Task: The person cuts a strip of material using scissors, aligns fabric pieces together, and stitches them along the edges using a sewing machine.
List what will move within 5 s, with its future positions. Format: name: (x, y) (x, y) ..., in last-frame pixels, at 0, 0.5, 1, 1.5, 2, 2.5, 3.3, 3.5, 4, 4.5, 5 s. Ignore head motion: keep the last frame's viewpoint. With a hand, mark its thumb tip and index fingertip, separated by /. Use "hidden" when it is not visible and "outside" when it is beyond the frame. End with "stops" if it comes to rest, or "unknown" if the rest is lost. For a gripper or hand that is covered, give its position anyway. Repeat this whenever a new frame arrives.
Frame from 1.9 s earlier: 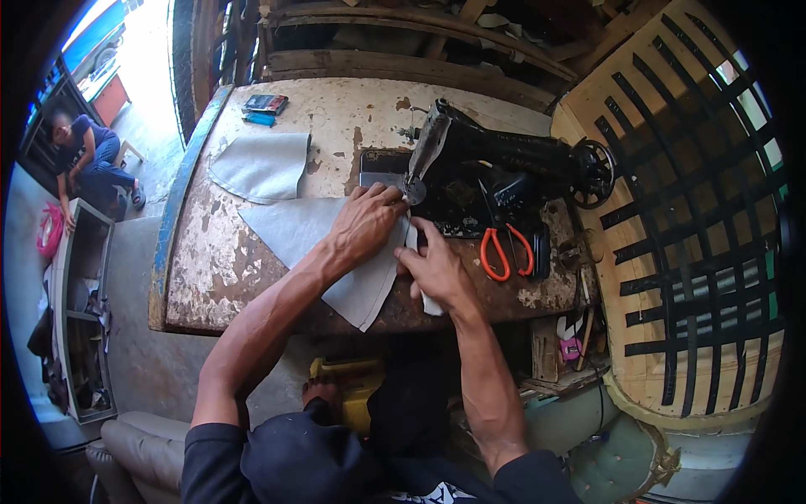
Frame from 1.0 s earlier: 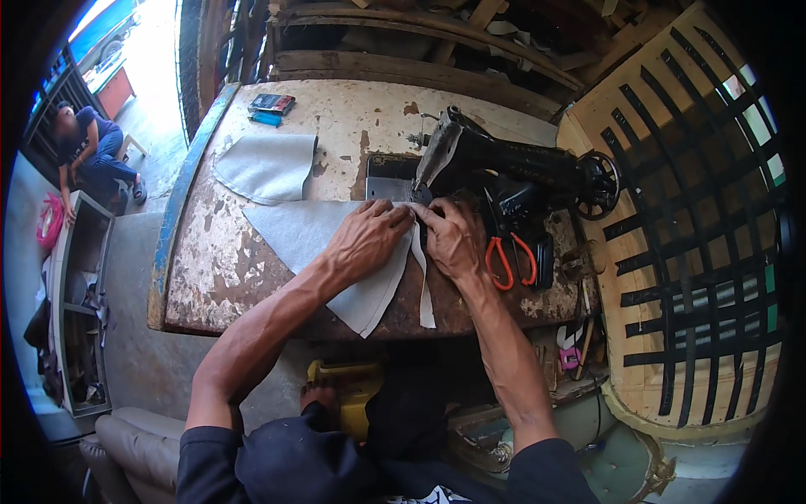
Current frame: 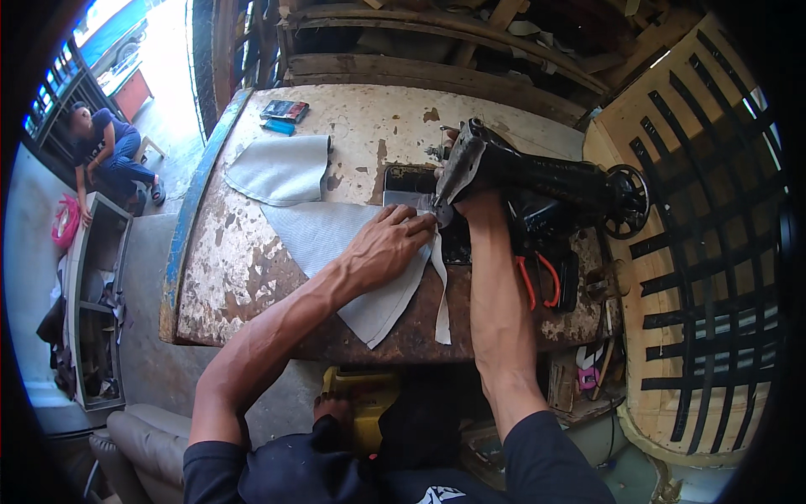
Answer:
triangular light gray fabric piece: (340, 244) (350, 237) (342, 235) (342, 235) (339, 237) (343, 236) (354, 237) stops
left hand: (415, 247)/(429, 233) (407, 240)/(434, 223) (401, 237)/(431, 220) (399, 240)/(430, 222) (401, 246)/(432, 229) (400, 240)/(432, 223) (426, 261)/(427, 244) (420, 256)/(429, 245) (417, 259)/(432, 244) (419, 260)/(432, 247) (412, 255)/(424, 246)
right hand: (480, 141)/(457, 133) (474, 157)/(460, 144) (458, 166)/(456, 145) (466, 157)/(461, 140) (474, 158)/(462, 142) (456, 170)/(455, 149) (451, 229)/(457, 223) (442, 254)/(453, 231) (428, 274)/(446, 235) (431, 275)/(449, 239) (423, 271)/(433, 235)

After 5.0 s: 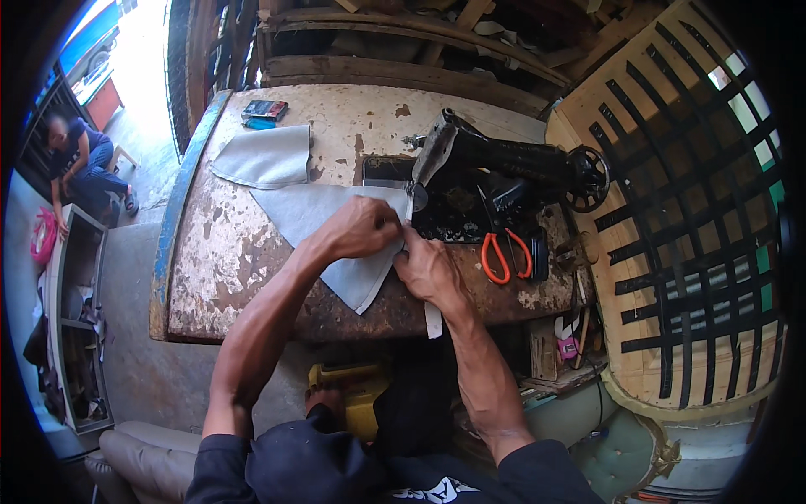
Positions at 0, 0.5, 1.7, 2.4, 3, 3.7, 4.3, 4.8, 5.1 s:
triangular light gray fabric piece: (331, 227) (331, 226) (349, 217) (349, 212) (353, 211) (350, 212) (328, 219) (338, 220) (339, 219)
narrow light gray fabric strip: (416, 261) (413, 260) (442, 263) (437, 259) (440, 260) (440, 262) (408, 253) stops
left hand: (390, 238)/(399, 230) (392, 233)/(408, 212) (414, 247)/(411, 239) (409, 239)/(409, 225) (408, 246)/(412, 230) (407, 249)/(412, 234) (395, 251)/(402, 230) stops
right hand: (400, 253)/(406, 220) (400, 250)/(406, 235) (427, 221)/(422, 194) (430, 223)/(428, 198) (428, 222)/(426, 197) (432, 226)/(432, 200) (408, 255)/(420, 222) stops

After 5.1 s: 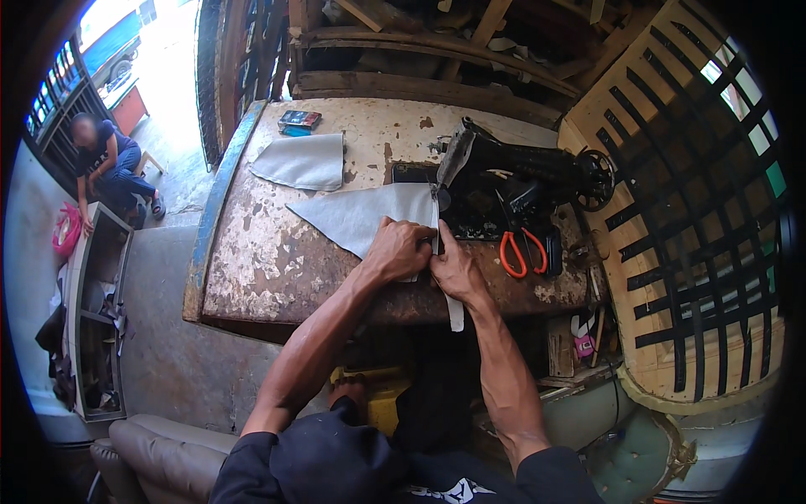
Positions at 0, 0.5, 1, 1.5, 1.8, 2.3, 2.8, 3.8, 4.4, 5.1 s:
narrow light gray fabric strip: (438, 249) (437, 254) (435, 262) (434, 257) (443, 249) (465, 266) (470, 259) (469, 258) (461, 257) (455, 278)
left hand: (424, 249)/(430, 234) (422, 254)/(428, 245) (410, 235)/(431, 216) (413, 229)/(430, 208) (421, 225)/(435, 204) (432, 236)/(437, 215) (433, 268)/(442, 235) (431, 261)/(446, 238) (435, 261)/(446, 245) (431, 273)/(445, 253)
right hand: (432, 257)/(444, 222) (430, 258)/(437, 220) (425, 260)/(437, 223) (429, 248)/(438, 214) (436, 240)/(440, 207) (445, 234)/(440, 209) (451, 226)/(449, 202) (454, 225)/(448, 205) (459, 264)/(464, 237) (453, 290)/(462, 263)

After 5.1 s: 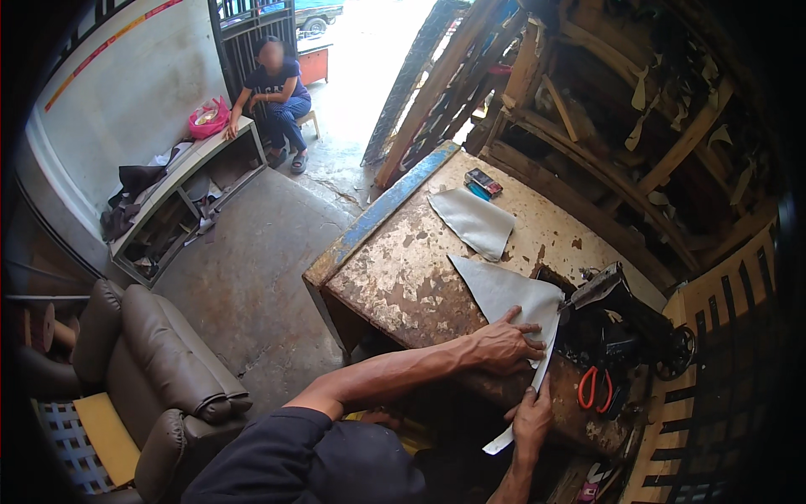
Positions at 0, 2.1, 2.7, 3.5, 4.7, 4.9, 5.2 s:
narrow light gray fabric strip: (538, 381) (526, 378) (528, 375) (527, 367) (527, 357) stops
left hand: (524, 367)/(542, 357) (515, 369)/(529, 364) (506, 372)/(526, 367) (547, 338)/(538, 327) (539, 319)/(538, 313) (547, 321)/(558, 314) (529, 343)/(550, 330)
right hand: (532, 389)/(549, 372) (517, 384)/(534, 370) (516, 386)/(534, 369) (509, 389)/(531, 368) (503, 386)/(526, 364) stops

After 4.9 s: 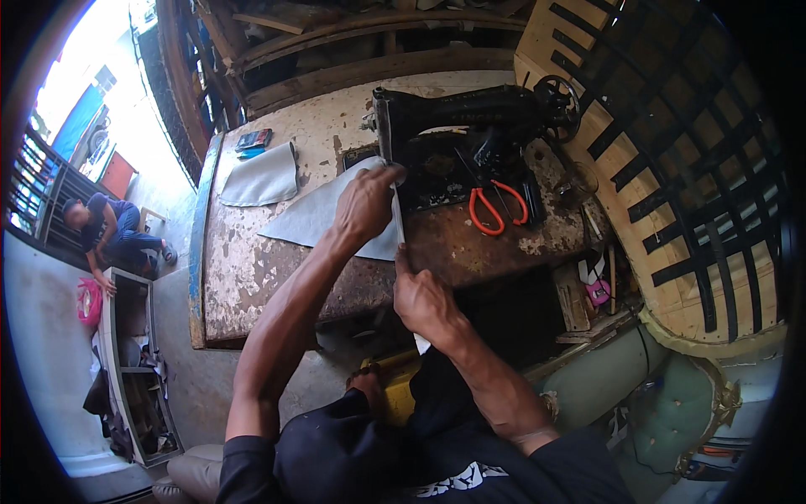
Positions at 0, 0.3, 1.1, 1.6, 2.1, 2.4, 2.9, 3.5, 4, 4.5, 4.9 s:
triangular light gray fabric piece: (340, 212) (338, 212) (337, 204) (336, 199) (331, 195) (333, 192) (327, 186) (331, 174) stops
narrow light gray fabric strip: (401, 238) (399, 239) (396, 239) (397, 231) (395, 220) (398, 215) (393, 207) (396, 197) (403, 208) (402, 225) (400, 221)
left hand: (388, 195)/(395, 179) (390, 227)/(400, 198) unknown
right hand: (403, 284)/(409, 245) (399, 286)/(406, 246) (403, 291)/(408, 245) (404, 278)/(407, 235) (402, 261)/(403, 223) (402, 254)/(405, 219) (398, 242)/(400, 206) (401, 225)/(399, 196) (399, 215)/(405, 192) (399, 252)/(414, 221) (403, 255)/(409, 225)

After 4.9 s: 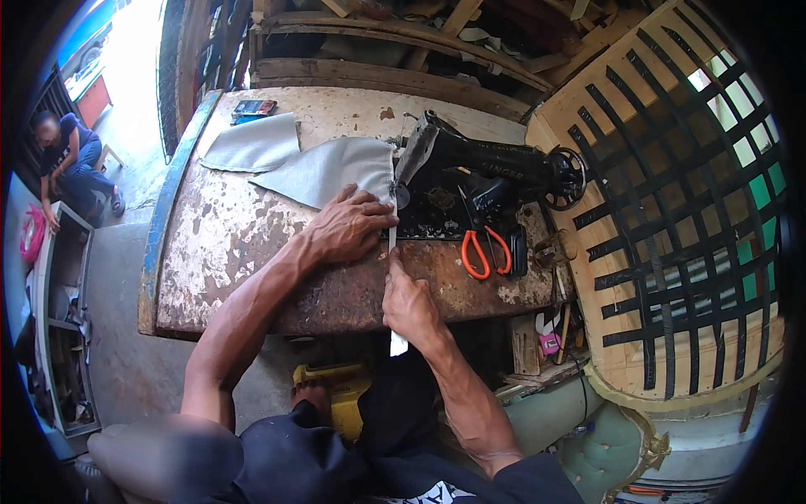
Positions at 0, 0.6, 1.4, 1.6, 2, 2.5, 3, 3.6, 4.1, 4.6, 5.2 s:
triangular light gray fabric piece: (331, 174) (336, 169) (337, 165) (334, 163) (339, 162) (355, 157) (349, 152) (342, 158) stops
triangular light gray fabric piece: (254, 144) (254, 144) (254, 144) (254, 144) (254, 144) (254, 144) (254, 144) (221, 200) (277, 262) (341, 262) (334, 257)
narrow light gray fabric strip: (392, 243) (389, 238) (392, 220) (393, 218) (398, 217) (401, 224) (378, 229) (395, 226) (398, 227) (400, 231) (400, 239)
left hand: (373, 236)/(394, 218) (368, 237)/(389, 213) (371, 237)/(391, 212) (376, 235)/(391, 209) (377, 235)/(394, 210) (379, 229)/(394, 204) (363, 219)/(379, 197) (240, 218)/(235, 206) (319, 222)/(312, 207) (380, 207)/(383, 193) (375, 223)/(388, 209)
right hand: (388, 278)/(398, 249) (386, 275)/(395, 245) (393, 254)/(399, 229) (393, 247)/(398, 222) (395, 242)/(400, 216) (395, 246)/(401, 215) (379, 242)/(389, 207) (394, 233)/(396, 210) (393, 234)/(396, 214) (399, 234)/(396, 214) (397, 249)/(399, 226)

